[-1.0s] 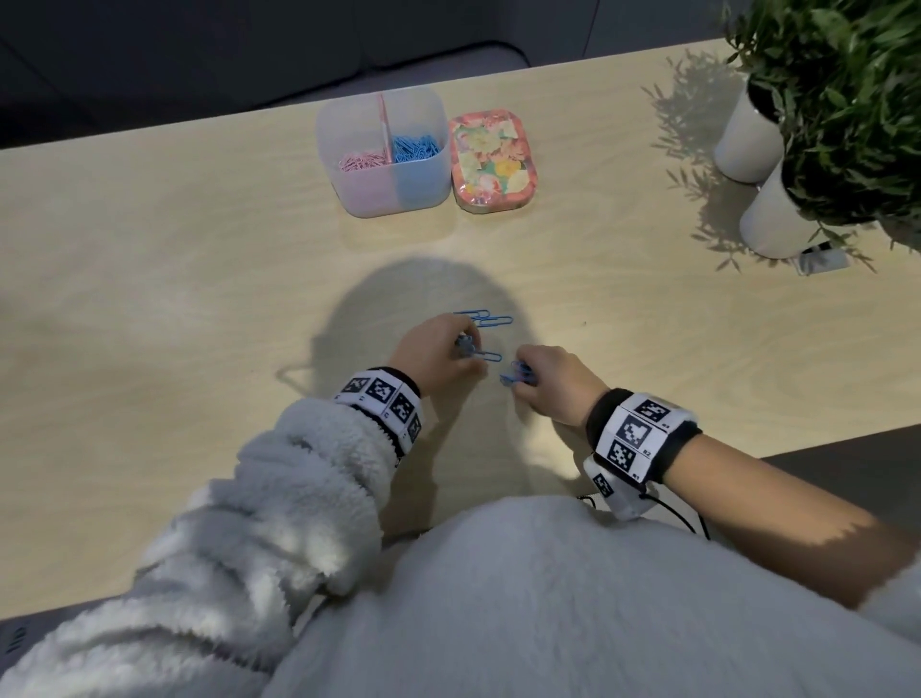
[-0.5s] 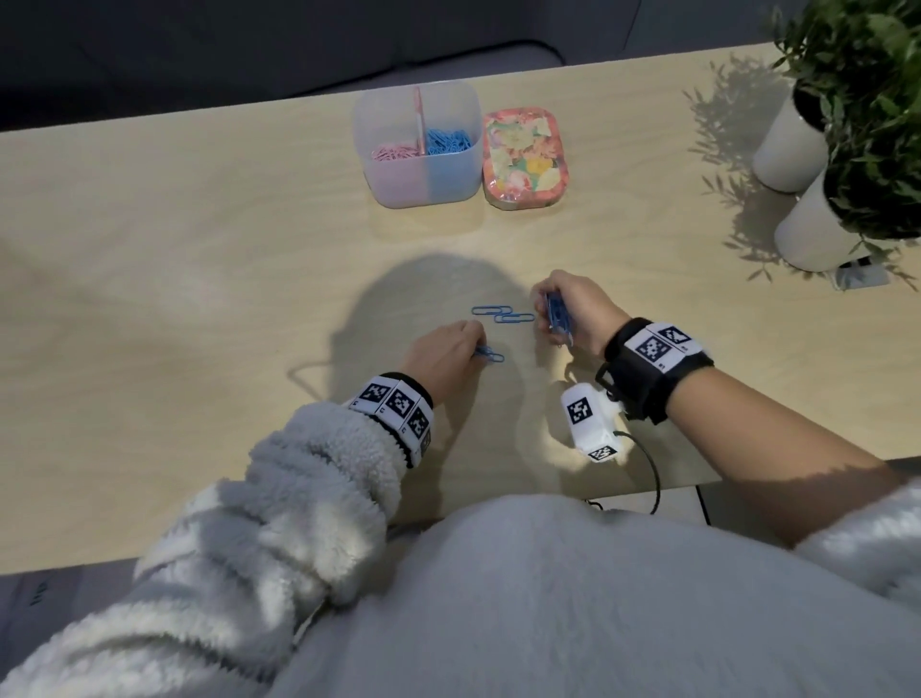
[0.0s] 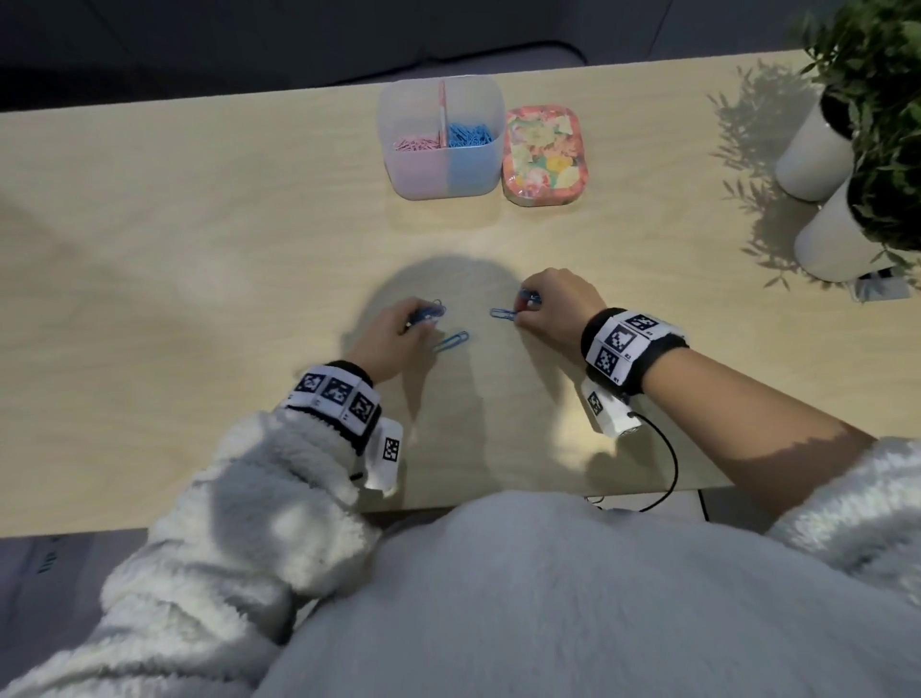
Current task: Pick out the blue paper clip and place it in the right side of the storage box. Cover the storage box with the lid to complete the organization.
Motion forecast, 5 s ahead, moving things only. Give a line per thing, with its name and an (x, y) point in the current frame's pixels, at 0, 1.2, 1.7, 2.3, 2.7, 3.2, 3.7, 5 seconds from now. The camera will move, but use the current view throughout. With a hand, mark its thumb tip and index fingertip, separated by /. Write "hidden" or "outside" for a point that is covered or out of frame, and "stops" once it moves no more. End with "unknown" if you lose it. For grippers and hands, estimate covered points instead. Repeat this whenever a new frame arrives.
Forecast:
translucent storage box: (442, 137) (442, 137) (442, 137) (441, 138) (444, 162) (453, 181) (467, 225) (468, 254)
floral lid: (544, 154) (544, 154) (544, 154) (544, 154) (544, 154) (551, 168) (580, 120) (464, 203)
small bunch of blue paper clips: (426, 312) (450, 308) hidden hidden hidden hidden hidden hidden
bunch of blue paper clips: (531, 299) (461, 121) hidden hidden hidden hidden hidden hidden
blue paper clip: (452, 341) (452, 341) (452, 341) (493, 260) hidden hidden hidden hidden
left hand: (433, 320)/(441, 316) (456, 314)/(438, 319) (471, 102)/(459, 101) (388, 117)/(385, 105) (384, 141)/(391, 133) (391, 168)/(395, 155) (403, 214)/(408, 201) (407, 172)/(417, 168)
right hand: (520, 314)/(517, 315) (462, 92)/(463, 104) (558, 148)/(535, 149) (501, 261)/(500, 262) (490, 103)/(479, 111) (537, 198)/(596, 155) (619, 123)/(657, 61) (499, 158)/(498, 148)

